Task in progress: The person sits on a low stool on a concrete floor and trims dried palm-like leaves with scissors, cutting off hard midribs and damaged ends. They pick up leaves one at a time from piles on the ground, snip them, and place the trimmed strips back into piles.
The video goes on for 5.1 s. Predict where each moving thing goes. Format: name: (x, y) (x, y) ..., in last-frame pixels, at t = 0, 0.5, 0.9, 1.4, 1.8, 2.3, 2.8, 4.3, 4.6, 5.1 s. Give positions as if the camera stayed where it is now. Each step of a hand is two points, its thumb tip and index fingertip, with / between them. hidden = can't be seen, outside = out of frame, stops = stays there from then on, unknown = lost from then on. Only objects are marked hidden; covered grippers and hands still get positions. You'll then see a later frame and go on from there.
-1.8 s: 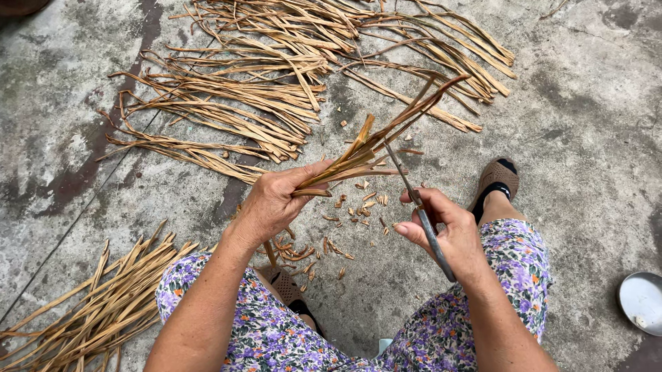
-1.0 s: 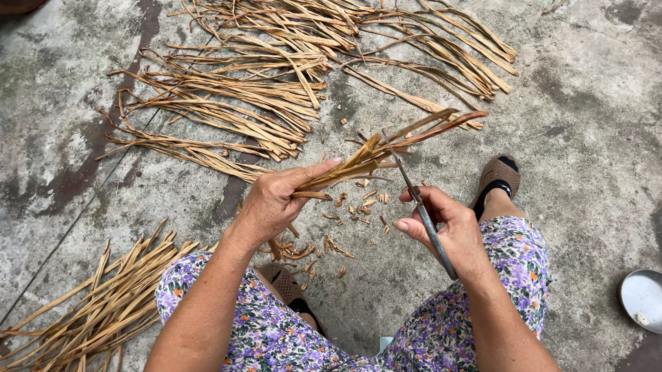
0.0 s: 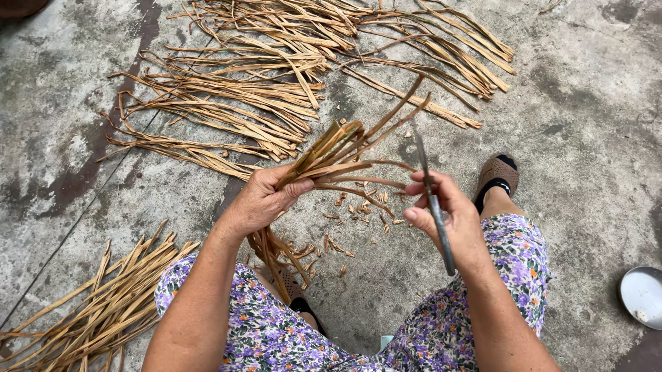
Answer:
large metal scissors: (431, 196) (437, 193) (425, 193) (404, 191) (410, 193) (371, 193) (412, 178) (375, 195) (334, 221) (438, 134)
bunch of long dried leaf strips: (300, 174) (295, 185) (261, 161) (277, 173) (256, 172) (260, 196) (239, 180) (238, 182) (291, 175) (399, 167)
left hand: (310, 186)/(321, 172) (308, 195)/(320, 190) (271, 163)/(287, 156) (290, 179)/(306, 177) (266, 174)/(288, 163) (260, 208)/(282, 201) (241, 185)/(265, 173) (212, 130)/(242, 114) (266, 121)/(289, 110) (383, 239)/(377, 181)
right hand: (404, 211)/(415, 177) (416, 207)/(420, 192) (409, 207)/(397, 198) (392, 205)/(382, 201) (408, 194)/(382, 197) (393, 188)/(352, 203) (429, 173)/(394, 185) (342, 223)/(355, 192) (309, 241)/(326, 204) (393, 146)/(405, 133)

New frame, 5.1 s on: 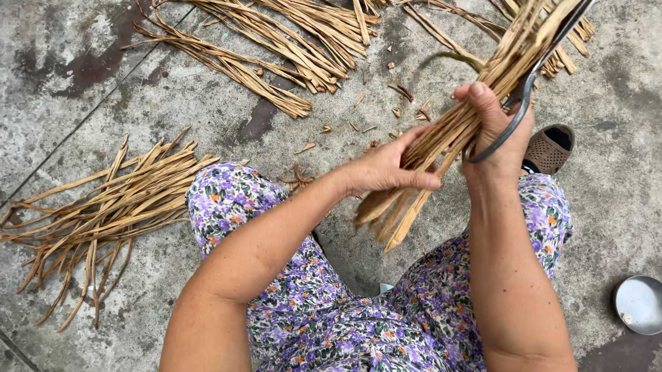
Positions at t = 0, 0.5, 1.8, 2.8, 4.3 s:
large metal scissors: (530, 81) (503, 97) (512, 167) (516, 162) (570, 209)
bunch of long dried leaf strips: (471, 112) (382, 115) outside (138, 200) hidden
left hand: (436, 181)/(433, 126) (400, 125)/(406, 112) outside (160, 194)/(152, 199) (284, 95)/(283, 88)
right hand: (474, 85)/(488, 76) (473, 101)/(484, 96) (532, 139)/(515, 135) (526, 155)/(514, 147) (562, 200)/(559, 185)

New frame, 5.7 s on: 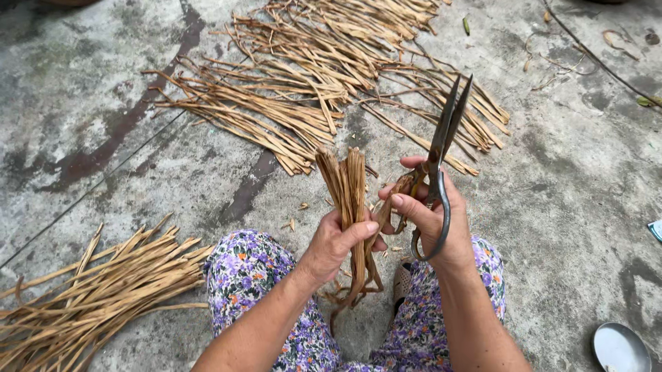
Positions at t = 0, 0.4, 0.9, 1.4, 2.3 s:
large metal scissors: (434, 165) (429, 162) (431, 172) (412, 179) (433, 182)
bunch of dried leaves with thick ends: (355, 217) (327, 212) (351, 214) (343, 211) (352, 224)
left hand: (370, 222)/(376, 217) (344, 203)/(349, 198) (376, 218)/(376, 206) (362, 207)/(366, 202) (374, 231)/(377, 227)
right hand: (394, 197)/(409, 161) (385, 190)/(407, 155) (388, 197)/(409, 164) (377, 204)/(396, 170) (391, 201)/(409, 177)

